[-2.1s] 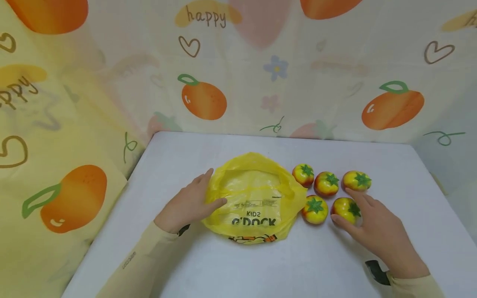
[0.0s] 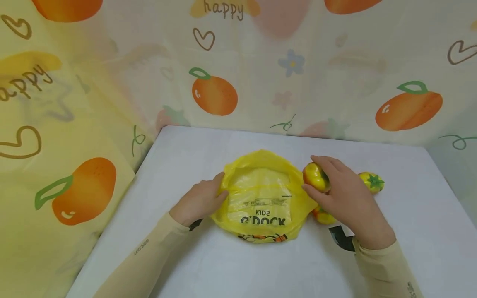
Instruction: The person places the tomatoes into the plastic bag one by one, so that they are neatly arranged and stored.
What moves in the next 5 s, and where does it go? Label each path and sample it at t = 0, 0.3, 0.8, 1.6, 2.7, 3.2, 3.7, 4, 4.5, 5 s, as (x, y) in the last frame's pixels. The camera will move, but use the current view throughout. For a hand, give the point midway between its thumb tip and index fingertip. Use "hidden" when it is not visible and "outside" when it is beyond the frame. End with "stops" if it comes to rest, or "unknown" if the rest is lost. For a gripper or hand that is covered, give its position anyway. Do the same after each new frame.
yellow-red tomato: (317, 177) (289, 173) (255, 176) (247, 180) stops
right hand: (302, 172) (274, 170) (242, 172) (234, 179) (233, 182) unknown

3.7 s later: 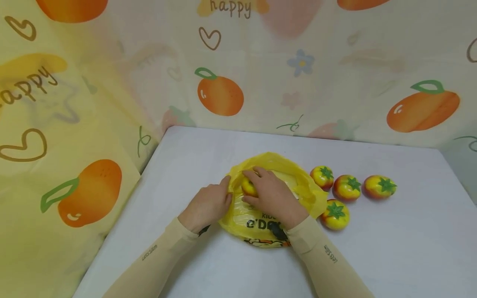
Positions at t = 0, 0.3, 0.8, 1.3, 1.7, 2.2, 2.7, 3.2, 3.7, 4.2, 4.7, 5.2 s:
yellow-red tomato: (335, 215) (335, 215) (335, 215) (335, 215) (335, 215) (336, 214) (335, 214) (336, 214) (344, 208) (339, 186) (298, 177) (280, 175)
right hand: (239, 185) (251, 185) (310, 195) (326, 208) (323, 211) (322, 210) (318, 211) (318, 210) (329, 206) (324, 183) (286, 173) (270, 172)

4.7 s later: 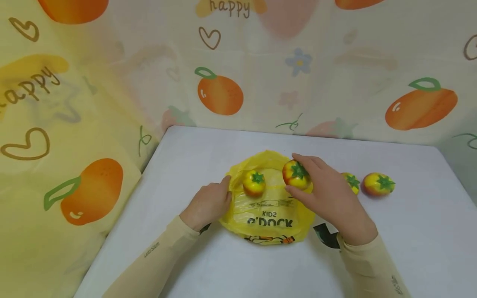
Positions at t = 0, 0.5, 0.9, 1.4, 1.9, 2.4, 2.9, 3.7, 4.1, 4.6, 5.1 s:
yellow-red tomato: (297, 175) (280, 173) (277, 178) (277, 179) (277, 181) (276, 183) stops
right hand: (285, 171) (269, 171) (266, 174) (267, 176) (267, 178) (266, 180) (264, 181) (265, 180) (265, 180) (267, 180) (290, 173)

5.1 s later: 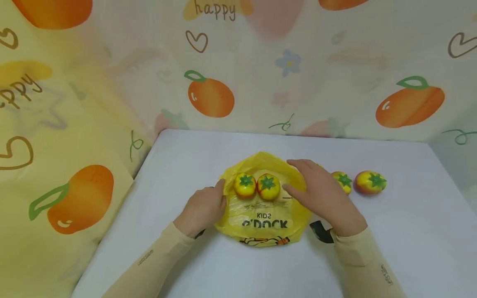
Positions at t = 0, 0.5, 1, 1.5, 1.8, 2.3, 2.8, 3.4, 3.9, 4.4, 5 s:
yellow-red tomato: (370, 183) (370, 183) (370, 183) (370, 183) (370, 183) (369, 183) (367, 182) (368, 181) (369, 179) (336, 175) (266, 191)
right hand: (282, 174) (331, 170) (358, 169) (360, 173) (359, 174) (358, 176) (356, 178) (357, 178) (357, 175) (323, 174) (254, 191)

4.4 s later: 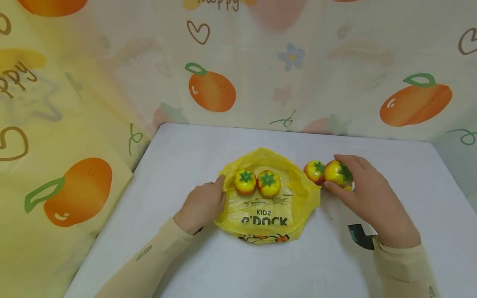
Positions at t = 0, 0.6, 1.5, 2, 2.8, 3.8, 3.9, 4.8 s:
yellow-red tomato: (338, 175) (267, 189) (237, 207) (236, 210) (235, 212) (236, 212) stops
right hand: (324, 172) (254, 189) (226, 205) (225, 209) (224, 210) (224, 210) (225, 209) (294, 173)

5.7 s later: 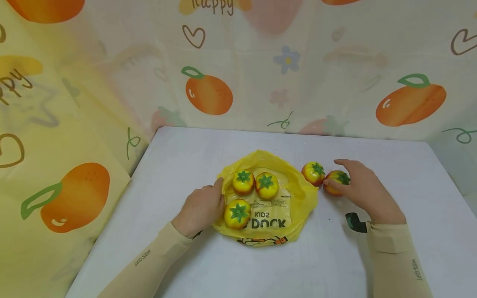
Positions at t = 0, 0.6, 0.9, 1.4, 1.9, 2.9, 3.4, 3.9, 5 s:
yellow-red tomato: (337, 183) (336, 182) (335, 182) (335, 182) (334, 182) (332, 172) (311, 179) (286, 192) (262, 214)
right hand: (324, 172) (322, 176) (322, 176) (320, 177) (321, 178) (315, 168) (294, 175) (269, 191) (247, 211)

